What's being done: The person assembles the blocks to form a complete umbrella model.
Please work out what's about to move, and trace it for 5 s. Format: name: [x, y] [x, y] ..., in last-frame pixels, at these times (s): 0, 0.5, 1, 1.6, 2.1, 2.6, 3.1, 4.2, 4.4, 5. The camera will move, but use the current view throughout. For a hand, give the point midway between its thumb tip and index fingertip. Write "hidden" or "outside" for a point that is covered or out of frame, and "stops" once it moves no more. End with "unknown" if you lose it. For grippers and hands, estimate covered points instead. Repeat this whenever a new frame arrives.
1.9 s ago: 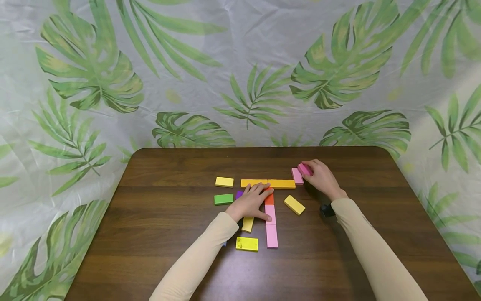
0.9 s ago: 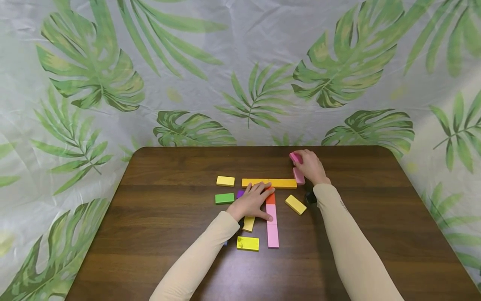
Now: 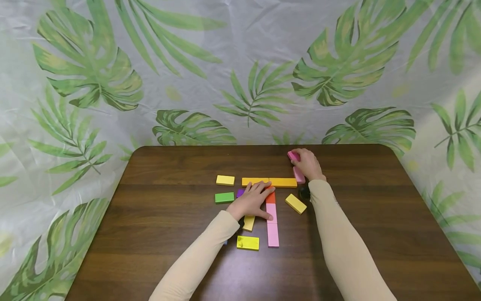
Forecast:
right hand: [295, 156] [296, 158] [299, 161] [300, 161] [299, 162] [299, 161] [303, 162] [303, 178] [301, 186] [297, 200]

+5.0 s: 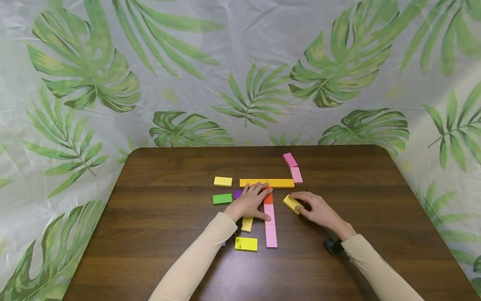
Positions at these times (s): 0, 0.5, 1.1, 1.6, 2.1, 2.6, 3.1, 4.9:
pale yellow block: [292, 204] [293, 203] [296, 197] [296, 182] [290, 166] [281, 160] [275, 162] [273, 153]
right hand: [295, 201] [294, 204] [297, 198] [297, 183] [291, 167] [282, 161] [278, 163] [284, 160]

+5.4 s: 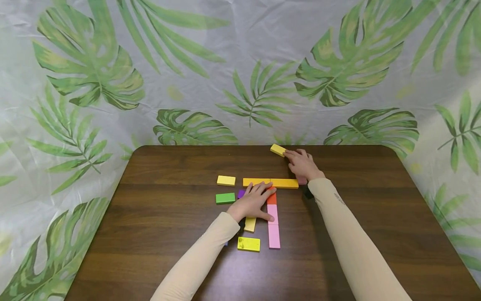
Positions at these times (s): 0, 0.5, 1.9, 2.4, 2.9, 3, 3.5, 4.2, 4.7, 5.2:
pale yellow block: [226, 180] [226, 180] [226, 180] [226, 180] [226, 180] [226, 180] [226, 180] [228, 181] [227, 179] [234, 169]
right hand: [289, 158] [291, 158] [292, 157] [298, 160] [292, 172] [292, 174] [284, 185] [272, 198] unknown

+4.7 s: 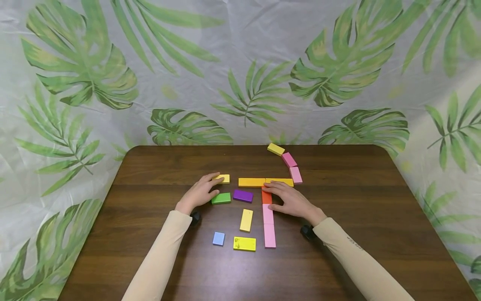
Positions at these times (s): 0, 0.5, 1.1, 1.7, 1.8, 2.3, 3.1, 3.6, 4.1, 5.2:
pale yellow block: [222, 179] [230, 169] [244, 165] [246, 161] [247, 160] [253, 155] [255, 151] [256, 149] stops
left hand: [226, 184] [233, 174] [245, 169] [242, 170] [244, 168] [251, 163] [254, 162] [258, 161] [261, 158] [264, 159]

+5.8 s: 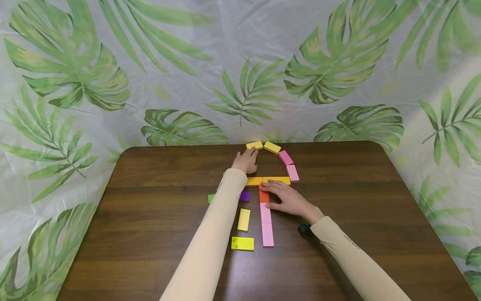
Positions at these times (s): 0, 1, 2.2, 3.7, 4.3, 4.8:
green block: [210, 199] [210, 199] hidden [229, 169] [238, 160] [241, 158]

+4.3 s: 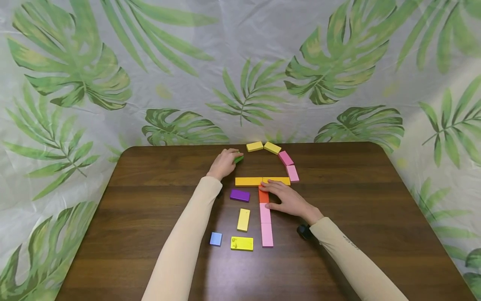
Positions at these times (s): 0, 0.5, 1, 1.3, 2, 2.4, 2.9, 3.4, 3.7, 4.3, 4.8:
left hand: [242, 158] [245, 157] [248, 157] [251, 155] [255, 155] [256, 156] [250, 156] [246, 159] [247, 159] [247, 161] [240, 181]

